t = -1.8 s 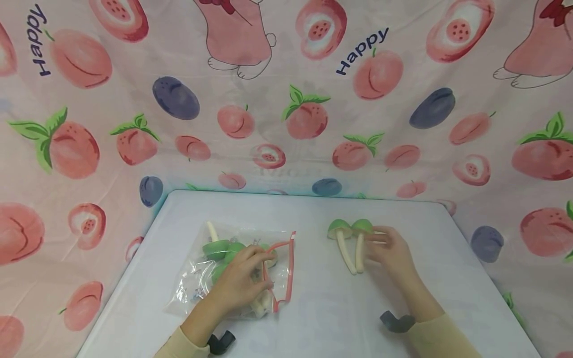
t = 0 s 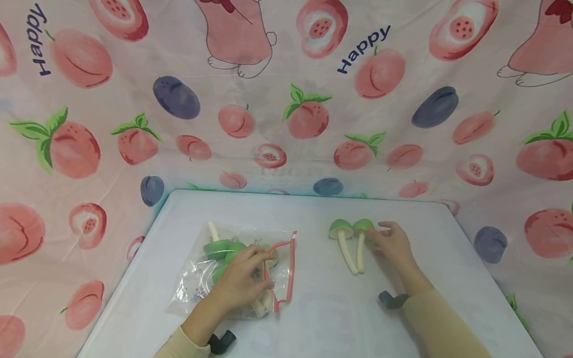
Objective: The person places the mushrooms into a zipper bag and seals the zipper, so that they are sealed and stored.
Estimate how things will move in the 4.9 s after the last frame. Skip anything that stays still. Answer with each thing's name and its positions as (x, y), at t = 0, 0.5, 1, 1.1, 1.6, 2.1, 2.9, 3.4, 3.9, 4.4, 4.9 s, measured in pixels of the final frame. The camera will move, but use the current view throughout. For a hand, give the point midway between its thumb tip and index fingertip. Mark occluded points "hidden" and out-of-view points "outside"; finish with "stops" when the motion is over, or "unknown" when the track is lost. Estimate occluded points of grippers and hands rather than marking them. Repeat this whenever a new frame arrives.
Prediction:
green-capped toy mushroom: (362, 240) (361, 240) (362, 238) (364, 239) (366, 241) (365, 243) (346, 250) (332, 255) (319, 256) (306, 257) (300, 255)
right hand: (375, 225) (373, 224) (373, 222) (374, 223) (377, 225) (375, 226) (357, 233) (341, 238) (328, 240) (318, 243) (314, 245)

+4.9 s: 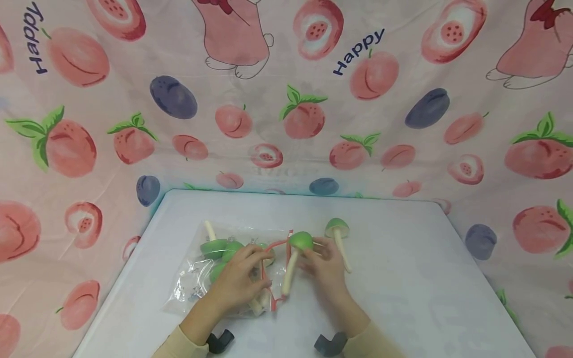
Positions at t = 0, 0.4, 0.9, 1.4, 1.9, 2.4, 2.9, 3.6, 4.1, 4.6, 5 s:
green-capped toy mushroom: (295, 255) (290, 257) (287, 261) (286, 261) (282, 264) (280, 264) (278, 263) (273, 262) (273, 261) (269, 259) (263, 259)
right hand: (309, 245) (305, 247) (301, 253) (300, 251) (295, 254) (296, 252) (298, 250) (296, 252) (293, 248) (292, 248) (290, 253)

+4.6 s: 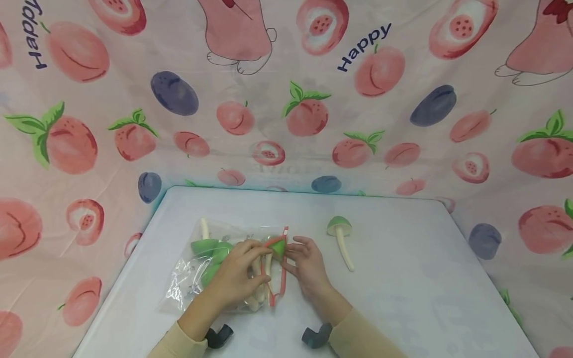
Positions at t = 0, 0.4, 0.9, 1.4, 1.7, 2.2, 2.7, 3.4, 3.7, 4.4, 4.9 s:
green-capped toy mushroom: (270, 258) (265, 257) (269, 257) (262, 255) stops
right hand: (294, 246) (292, 252) (290, 249) (284, 249) (286, 249) (283, 249) (281, 249) (281, 251) (281, 250) (284, 248) (290, 245)

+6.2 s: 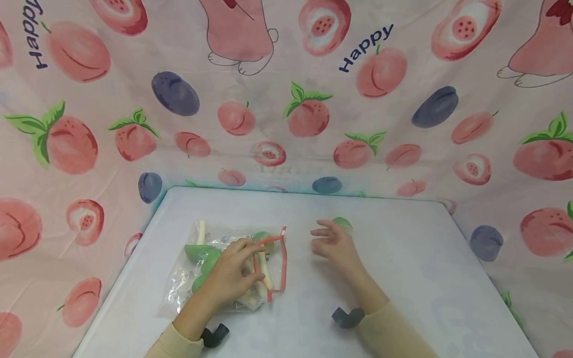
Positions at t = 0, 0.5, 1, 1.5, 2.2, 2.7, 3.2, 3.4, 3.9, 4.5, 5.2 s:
green-capped toy mushroom: (343, 225) (343, 225) (343, 225) (343, 225) (343, 225) (343, 225) (342, 233) (341, 234) (339, 235) (339, 237) (336, 243)
right hand: (315, 231) (331, 225) (343, 225) (351, 225) (354, 222) (351, 217) (347, 216) (344, 218) (342, 218) (342, 219) (339, 225)

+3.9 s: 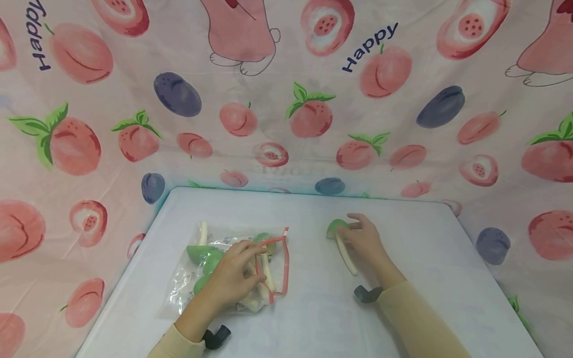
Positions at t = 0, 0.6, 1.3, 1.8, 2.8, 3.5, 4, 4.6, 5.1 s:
green-capped toy mushroom: (340, 241) (341, 243) (337, 250) (327, 256) (303, 257) (292, 254) (283, 255) (279, 262) (279, 264)
right hand: (345, 220) (345, 220) (342, 226) (332, 232) (317, 234) (310, 235) (305, 239) (300, 246) (297, 249)

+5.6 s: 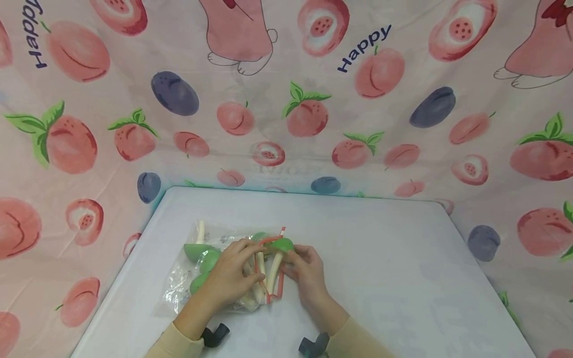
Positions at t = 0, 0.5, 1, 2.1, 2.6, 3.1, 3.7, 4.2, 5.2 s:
green-capped toy mushroom: (278, 259) (275, 260) (271, 259) (270, 256) (267, 255) (269, 255) (266, 256) (262, 255) (262, 254)

